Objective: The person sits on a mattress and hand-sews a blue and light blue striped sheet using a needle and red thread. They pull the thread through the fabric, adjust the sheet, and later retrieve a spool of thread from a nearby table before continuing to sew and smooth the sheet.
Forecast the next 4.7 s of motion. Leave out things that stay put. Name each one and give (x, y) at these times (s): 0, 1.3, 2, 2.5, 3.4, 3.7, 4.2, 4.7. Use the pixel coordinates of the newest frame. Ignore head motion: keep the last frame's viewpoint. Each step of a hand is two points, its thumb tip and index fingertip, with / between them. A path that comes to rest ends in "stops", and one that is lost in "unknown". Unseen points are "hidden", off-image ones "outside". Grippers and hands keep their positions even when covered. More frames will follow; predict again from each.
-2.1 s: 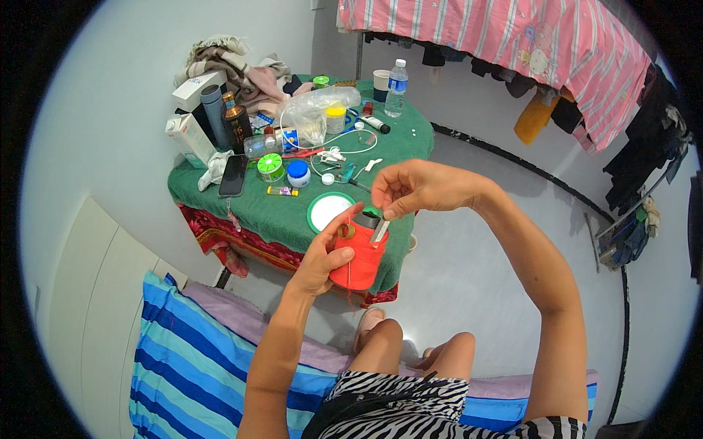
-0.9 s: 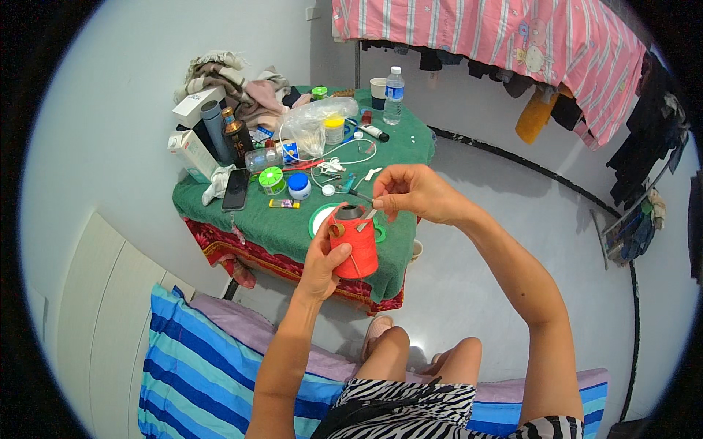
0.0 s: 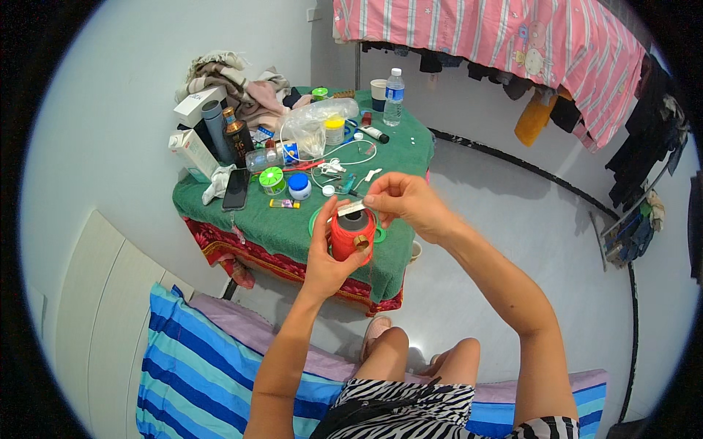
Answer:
red thread spool: (353, 235) (346, 89) (346, 141) (357, 146) (357, 146) hidden hidden hidden
small white needle packet: (350, 207) (340, 73) (343, 131) hidden hidden hidden hidden hidden
blue striped quilt: hidden hidden (520, 421) (520, 421) (520, 421) (520, 421) outside outside
left hand: (365, 250)/(334, 198) (356, 91)/(335, 76) (353, 149)/(337, 127) (333, 165)/(312, 137) (412, 328)/(413, 320) (459, 304)/(460, 301) (582, 282)/(578, 280) (607, 287)/(604, 288)
right hand: (369, 198)/(372, 199) (483, 332)/(480, 333) (479, 357)/(476, 359) (475, 405)/(472, 407) (466, 425)/(457, 429) outside outside (577, 415)/(569, 429)

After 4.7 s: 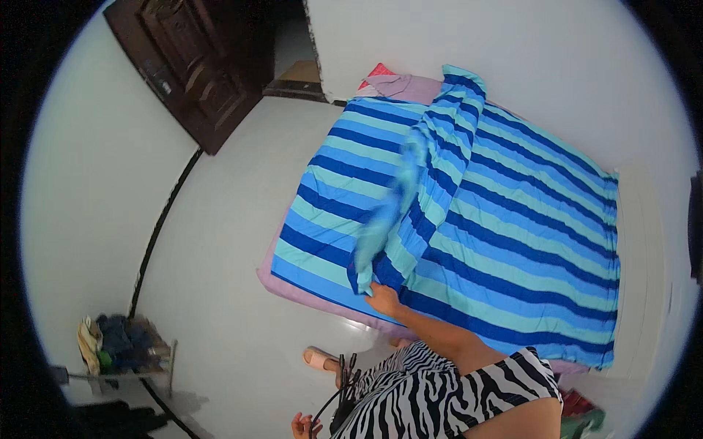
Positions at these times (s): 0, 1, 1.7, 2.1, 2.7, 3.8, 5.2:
blue striped quilt: (423, 181) (447, 199) stops
lilac bed sheet: (335, 309) (335, 309) (335, 309) (335, 309) (335, 309) (403, 85) (455, 82)
left hand: (307, 420)/(299, 413) (152, 303)/(157, 301) (167, 161)/(168, 162) (224, 85)/(228, 85) (307, 60)/(310, 62) (370, 75)/(375, 77) (374, 90)/(377, 93)
right hand: (366, 297)/(370, 280) (251, 247)/(253, 251) (94, 139)/(98, 142) (146, 67)/(150, 71) outside/(243, 6) (365, 108)/(368, 113) (436, 132)/(458, 134)

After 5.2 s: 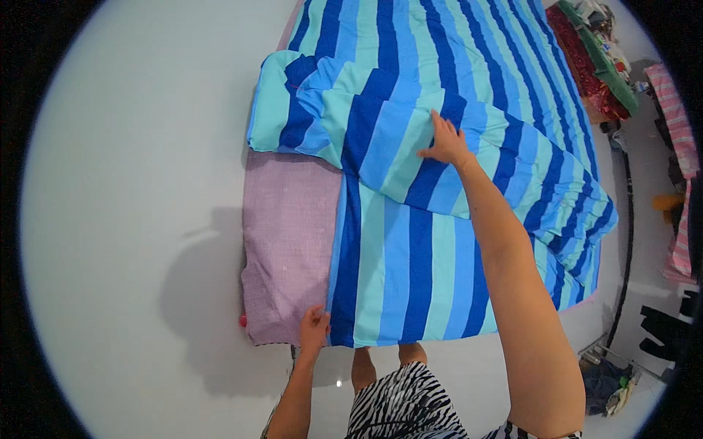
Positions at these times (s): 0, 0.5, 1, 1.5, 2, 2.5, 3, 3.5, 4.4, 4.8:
blue striped quilt: (428, 143) (409, 142) (428, 257) (466, 269) (465, 266) (392, 137) (373, 174) (356, 211) (379, 221) (362, 254)
left hand: (327, 314)/(322, 306) (267, 137)/(260, 133) (209, 419)/(213, 402) (240, 388)/(244, 377) (238, 372)/(246, 363) (250, 360)/(257, 353) (277, 302)/(247, 297) (218, 330)/(216, 326) (263, 337)/(257, 323) (230, 346)/(222, 327)
right hand: (424, 157)/(435, 114) (425, 201)/(446, 172) (554, 276)/(543, 265) (563, 261)/(552, 252) (591, 289)/(587, 279) (422, 377)/(397, 345) (407, 355)/(387, 341) (417, 372)/(411, 360) (422, 356)/(427, 341) (463, 325)/(467, 317)

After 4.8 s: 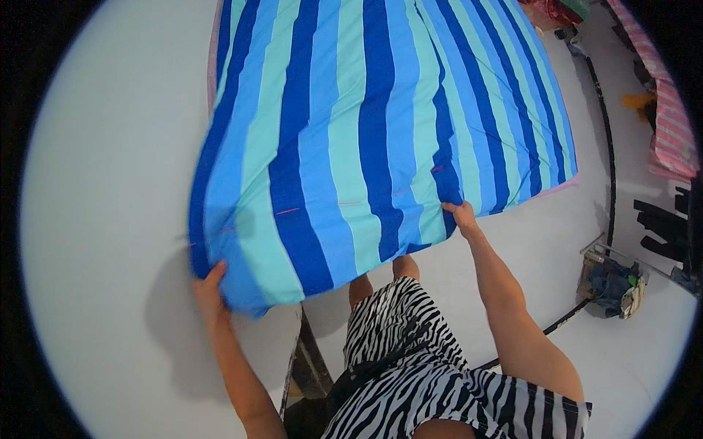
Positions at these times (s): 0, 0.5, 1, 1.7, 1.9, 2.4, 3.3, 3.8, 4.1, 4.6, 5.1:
blue striped quilt: (324, 154) (335, 138) (332, 106) (380, 72) stops
blue striped sheet: (494, 104) (494, 104) (494, 104) (494, 104) (494, 104) (507, 93) (514, 107) (542, 94) (410, 46) stops
left hand: (222, 267)/(214, 257) (235, 267)/(216, 266) (242, 276)/(213, 256) (461, 246)/(450, 228) (531, 220)/(526, 207) (487, 188)/(479, 195) (493, 213)/(490, 216) (564, 174)/(557, 161) (568, 197)/(559, 186) unknown
right hand: (443, 207)/(446, 201) (433, 226)/(432, 222) (436, 251)/(441, 242) (536, 266)/(534, 261) (564, 233)/(562, 229) (568, 172)/(571, 167) (577, 167)/(577, 167) (574, 197)/(572, 197) (583, 209)/(582, 211) (618, 203)/(617, 203) (615, 192)/(614, 190)

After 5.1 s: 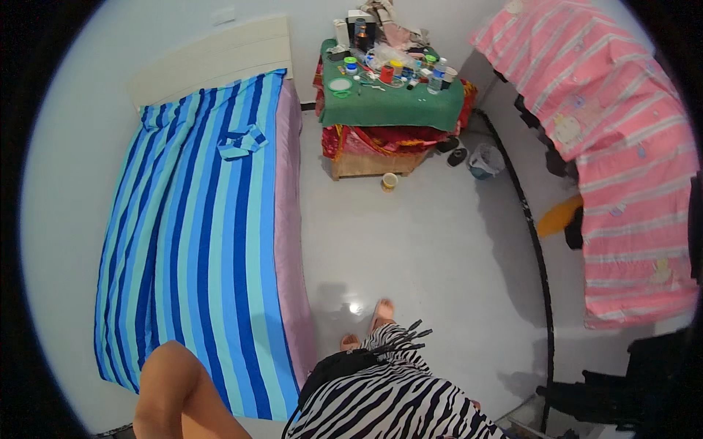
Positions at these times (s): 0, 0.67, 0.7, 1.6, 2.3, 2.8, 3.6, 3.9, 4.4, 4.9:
blue striped quilt: (134, 236) (134, 236) (134, 236) (134, 236) (134, 236) (134, 236) (134, 236) (134, 236) (168, 190) (165, 199)
blue striped fabric strip: (242, 143) (242, 143) (242, 143) (243, 160) (239, 141) (188, 206) (182, 225) stops
left hand: outside (307, 74)/(297, 79) (301, 67)/(292, 72) (203, 137)/(203, 144) (237, 139)/(234, 144) (191, 194)/(181, 207) (161, 186)/(152, 194) (162, 187)/(153, 196) (167, 191)/(156, 198) (141, 190)/(137, 193)
right hand: (454, 407)/(456, 403) (409, 143)/(409, 145) (396, 134)/(395, 136) (255, 149)/(264, 141) (284, 105)/(282, 103) (276, 116)/(273, 111) (184, 143)/(179, 137) (185, 146)/(179, 140) (179, 138)/(182, 139) (170, 111)/(173, 111)

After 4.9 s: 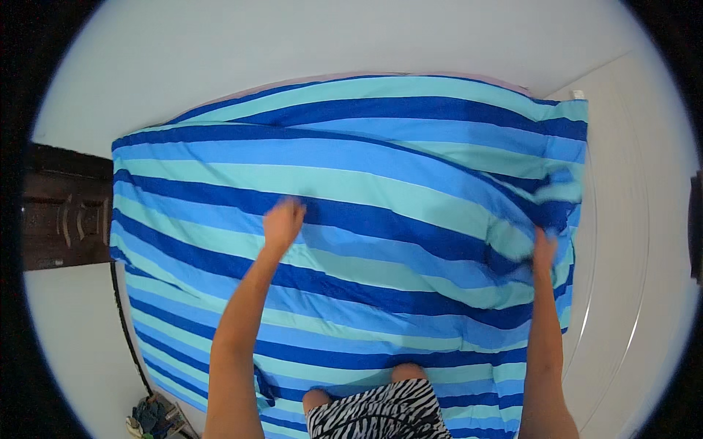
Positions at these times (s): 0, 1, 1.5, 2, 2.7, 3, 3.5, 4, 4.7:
blue striped quilt: (341, 225) (386, 189) (397, 184) (397, 184) (240, 225) (223, 227) (238, 215) (229, 234) (324, 207)
left hand: (302, 217)/(296, 204) (325, 137)/(309, 120) (309, 146)/(295, 130) (330, 136)/(310, 121) (152, 273)/(166, 277) (127, 268)/(139, 265) (139, 293)/(147, 293) (125, 286)/(131, 292) (168, 282)/(158, 270)
right hand: (539, 229)/(540, 230) (559, 75)/(570, 72) (504, 130)/(509, 95) (489, 234)/(496, 211) (248, 216)/(250, 196) (256, 214)/(256, 195) (253, 217)/(256, 198) stops

